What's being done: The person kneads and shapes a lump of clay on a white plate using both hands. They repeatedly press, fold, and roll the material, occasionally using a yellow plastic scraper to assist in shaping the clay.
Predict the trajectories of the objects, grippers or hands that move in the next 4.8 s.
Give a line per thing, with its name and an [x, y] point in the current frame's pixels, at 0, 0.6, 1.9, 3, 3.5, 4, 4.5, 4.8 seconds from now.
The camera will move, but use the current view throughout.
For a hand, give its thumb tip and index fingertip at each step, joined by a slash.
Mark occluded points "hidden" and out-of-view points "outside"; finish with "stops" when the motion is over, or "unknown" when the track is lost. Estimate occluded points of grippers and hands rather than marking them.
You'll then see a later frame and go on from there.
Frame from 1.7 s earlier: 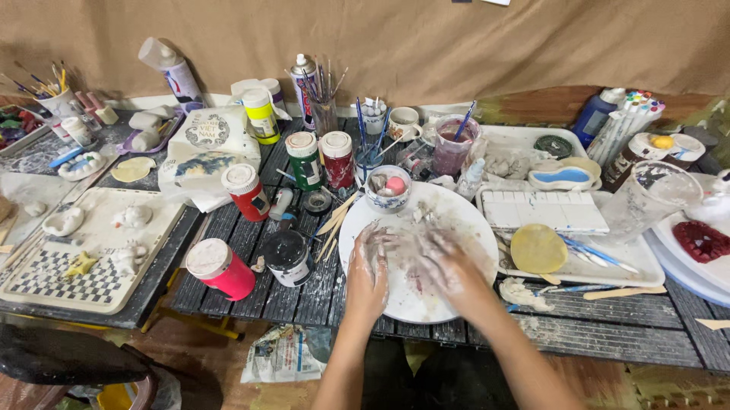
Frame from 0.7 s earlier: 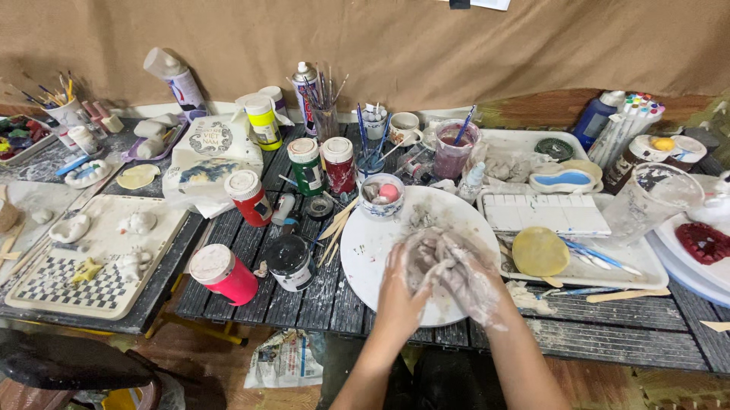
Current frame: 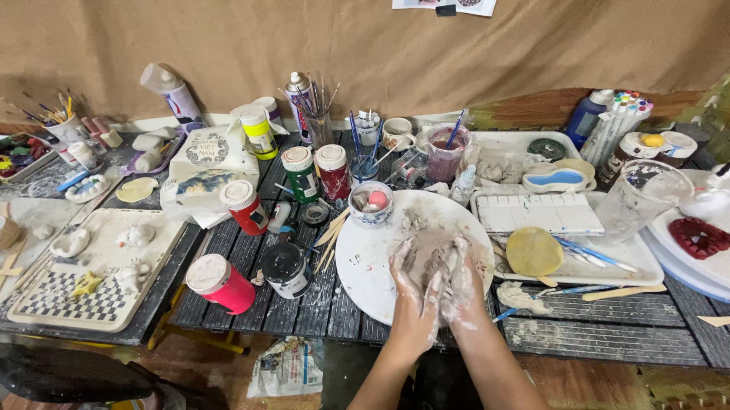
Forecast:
lump of pale gray clay: [440, 265] hidden [434, 263] [445, 280] [450, 277] [437, 273] [425, 269] [429, 271]
left hand: [437, 277]/[406, 245] [425, 252]/[419, 239] [428, 274]/[420, 247] [430, 267]/[422, 243] [437, 270]/[434, 246] [424, 259]/[421, 236] [442, 268]/[424, 233] [441, 253]/[426, 219]
right hand: [461, 247]/[450, 253] [450, 268]/[423, 249] [489, 243]/[476, 254] [454, 258]/[456, 251] [474, 254]/[460, 261] [423, 264]/[422, 229] [448, 256]/[445, 226] [443, 263]/[442, 244]

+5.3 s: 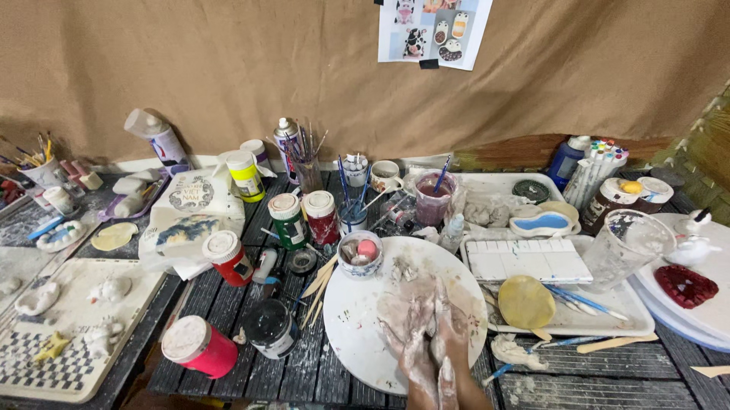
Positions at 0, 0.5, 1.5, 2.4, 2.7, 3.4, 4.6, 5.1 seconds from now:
lump of pale gray clay: [431, 322] [425, 318] hidden hidden hidden [436, 332] [441, 337] [448, 341]
left hand: [431, 333]/[423, 309] [400, 303]/[409, 271] [402, 320]/[421, 300] [390, 315]/[424, 294] [407, 322]/[429, 304] [386, 324]/[396, 293] [450, 373]/[443, 329] [441, 395]/[412, 299]
right hand: [439, 303]/[429, 307] [434, 333]/[427, 314] [400, 372]/[390, 333] [409, 360]/[394, 320] [405, 338]/[398, 316] [455, 296]/[444, 317] [449, 342]/[430, 321] [458, 329]/[443, 314]

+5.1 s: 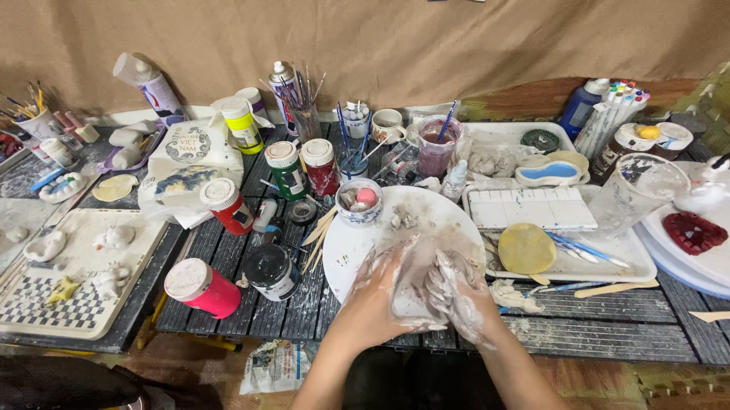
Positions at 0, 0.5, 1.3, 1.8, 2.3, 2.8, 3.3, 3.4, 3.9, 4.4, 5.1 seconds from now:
lump of pale gray clay: [439, 282] [429, 271] [347, 253] [349, 256] [350, 253] [360, 261] [421, 280] [421, 278] [436, 282] [427, 283] [414, 280]
left hand: [430, 330]/[404, 242] [427, 296]/[412, 242] [358, 259]/[349, 237] [359, 258]/[349, 237] [359, 262]/[351, 237] [371, 266]/[360, 239] [428, 297]/[416, 245] [433, 304]/[410, 242] [420, 322]/[394, 254] [422, 305]/[399, 261] [414, 292]/[404, 282]
right hand: [449, 271]/[435, 258] [466, 250]/[423, 248] [430, 314]/[438, 256] [404, 304]/[391, 255] [415, 294]/[401, 250] [434, 276]/[418, 236] [440, 260]/[409, 256] [439, 256]/[408, 258] [453, 251]/[444, 269] [445, 258]/[417, 223] [436, 292]/[432, 262]

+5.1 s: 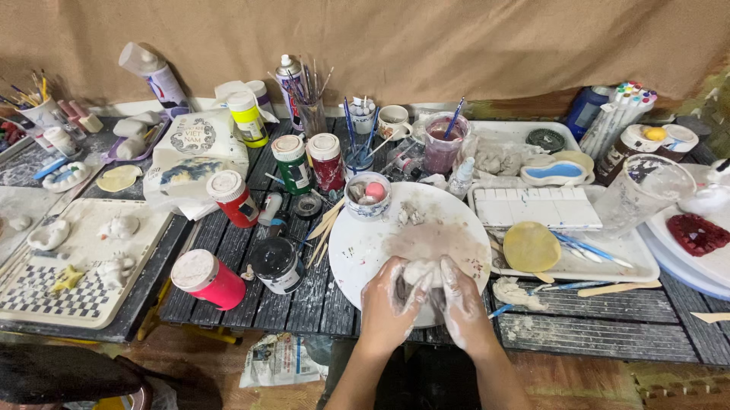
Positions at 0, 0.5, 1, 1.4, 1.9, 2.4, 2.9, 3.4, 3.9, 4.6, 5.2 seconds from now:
lump of pale gray clay: [422, 273] [429, 287] [430, 291] [431, 291] [437, 292] [439, 294] [425, 298] [430, 290] [419, 279] [411, 278] [396, 268]
left hand: [424, 284]/[414, 274] [429, 288]/[411, 290] [435, 293]/[419, 300] [431, 282]/[422, 297] [418, 281]/[418, 278] [429, 298]/[428, 289] [415, 281]/[420, 278] [409, 276]/[414, 302] [403, 273]/[400, 257] [404, 272]/[417, 266] [409, 274]/[411, 262]
right hand: [443, 286]/[439, 257] [458, 284]/[437, 280] [446, 290]/[441, 278] [443, 293]/[445, 276] [433, 311]/[438, 282] [436, 304]/[440, 287] [445, 309]/[444, 283] [455, 289]/[439, 270] [444, 293]/[440, 271] [434, 297]/[430, 274] [427, 303]/[436, 255]

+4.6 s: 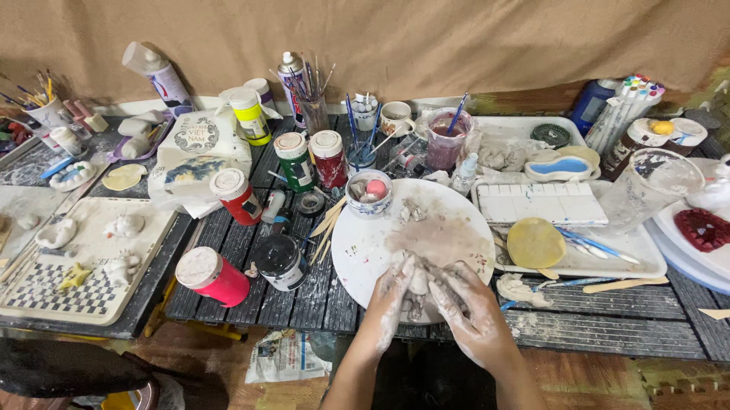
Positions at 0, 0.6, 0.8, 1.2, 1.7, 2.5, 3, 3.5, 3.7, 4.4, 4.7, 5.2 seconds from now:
lump of pale gray clay: [414, 277] [399, 266] [437, 301] [437, 283] [443, 272] [426, 268] [427, 277] [444, 274] [423, 276] [436, 281] [414, 260] [415, 274]
left hand: [406, 270]/[420, 264] [411, 273]/[414, 260] [409, 280]/[438, 281] [397, 277]/[430, 278] [386, 272]/[393, 276] [418, 258]/[416, 238] [433, 278]/[400, 229] [395, 280]/[407, 236] [387, 249]/[420, 233] [422, 269]/[435, 243] [397, 261]/[424, 243] [395, 249]/[408, 258]
right hand: [437, 295]/[432, 272] [429, 301]/[439, 253] [417, 324]/[421, 260] [415, 296]/[425, 263] [426, 278]/[433, 263] [438, 252]/[421, 257] [440, 258]/[429, 241] [465, 251]/[451, 266] [425, 271]/[436, 236] [450, 261]/[463, 220] [408, 254]/[423, 215] [457, 265]/[437, 247]

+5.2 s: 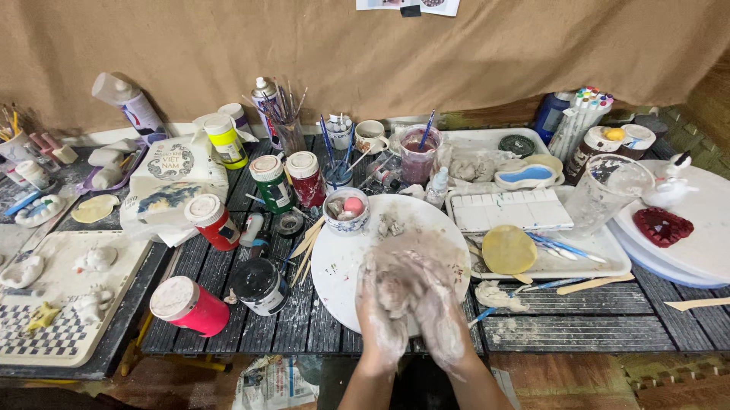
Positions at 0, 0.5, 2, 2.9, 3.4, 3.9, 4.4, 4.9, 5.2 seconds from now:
lump of pale gray clay: [394, 290] [413, 295] [402, 297] [424, 309] [426, 299] [424, 293] [425, 288] [444, 282] [442, 285]
left hand: [372, 266]/[386, 275] [416, 293]/[388, 261] [385, 277]/[391, 255] [440, 315]/[421, 267] [435, 314]/[446, 279] [429, 301]/[439, 275] [401, 270]/[417, 255] [440, 298]/[436, 263] [434, 294]/[435, 265]
right hand: [434, 278]/[415, 261] [433, 274]/[417, 277] [424, 289]/[407, 267] [449, 317]/[421, 291] [430, 331]/[429, 290] [430, 319]/[435, 288] [440, 292]/[445, 264] [453, 292]/[466, 261] [457, 287]/[459, 259]

